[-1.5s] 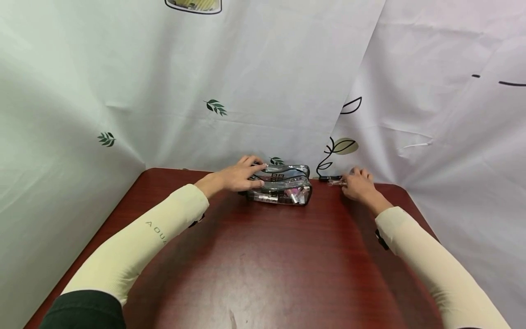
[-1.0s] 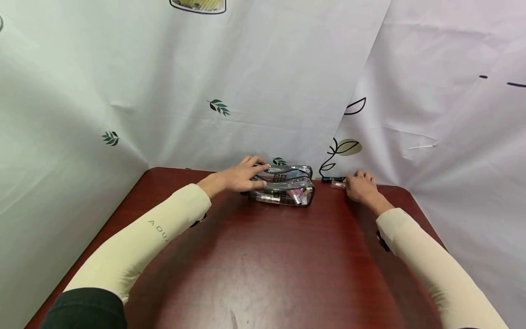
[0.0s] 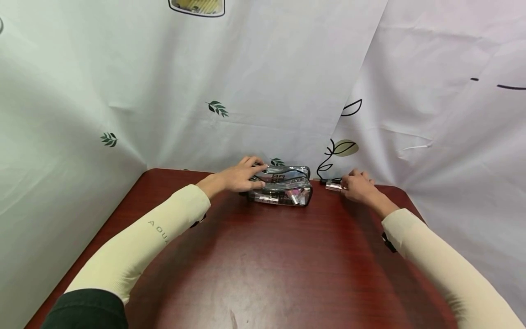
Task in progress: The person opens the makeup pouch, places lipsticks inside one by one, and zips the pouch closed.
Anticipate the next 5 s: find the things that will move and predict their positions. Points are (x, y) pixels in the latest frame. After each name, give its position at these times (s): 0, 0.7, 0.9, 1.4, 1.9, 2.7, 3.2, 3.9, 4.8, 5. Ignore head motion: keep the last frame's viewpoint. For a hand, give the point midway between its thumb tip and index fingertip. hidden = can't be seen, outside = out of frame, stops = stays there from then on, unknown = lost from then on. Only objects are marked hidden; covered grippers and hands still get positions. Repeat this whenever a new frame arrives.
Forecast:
pink and silver lipstick: (335, 186) (326, 177) (323, 170) (311, 165) (301, 170) (292, 172) (288, 175) hidden hidden hidden
right hand: (341, 190) (330, 180) (327, 174) (315, 169) (307, 174) (295, 175) (290, 177) (295, 173) (325, 172) (328, 176)

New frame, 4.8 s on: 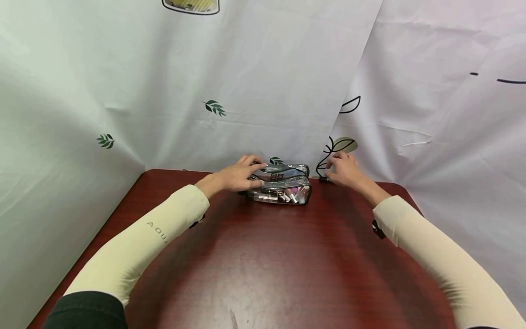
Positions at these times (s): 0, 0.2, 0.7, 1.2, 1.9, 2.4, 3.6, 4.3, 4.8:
black lipstick with silver band: (328, 179) (328, 179) (329, 180) (329, 180) (329, 181) (329, 179) (312, 161) (294, 165) (288, 170)
right hand: (324, 170) (327, 174) (332, 180) (333, 182) (336, 188) (334, 183) (317, 164) (299, 168) (291, 172)

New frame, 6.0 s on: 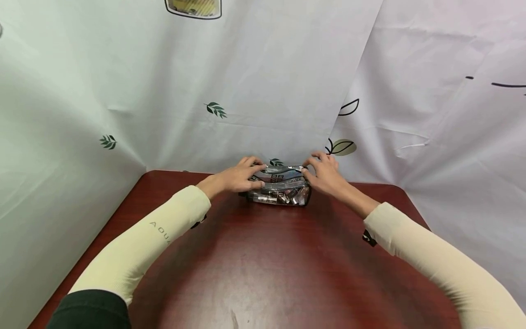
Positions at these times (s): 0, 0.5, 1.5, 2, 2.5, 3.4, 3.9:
left hand: (262, 175) (262, 175) (270, 173) (288, 176) unknown
right hand: (300, 168) (307, 183) (312, 197) (308, 195) (307, 195) (316, 187) (301, 177)

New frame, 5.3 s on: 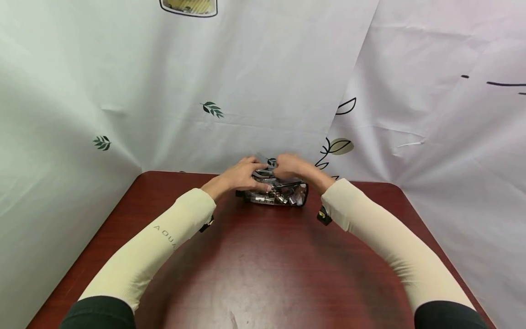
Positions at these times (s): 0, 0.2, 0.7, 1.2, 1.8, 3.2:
left hand: (267, 177) (266, 177) (266, 176) (268, 176) (271, 170) (232, 185)
right hand: (275, 175) (272, 174) (283, 167) (282, 171) (282, 171) unknown

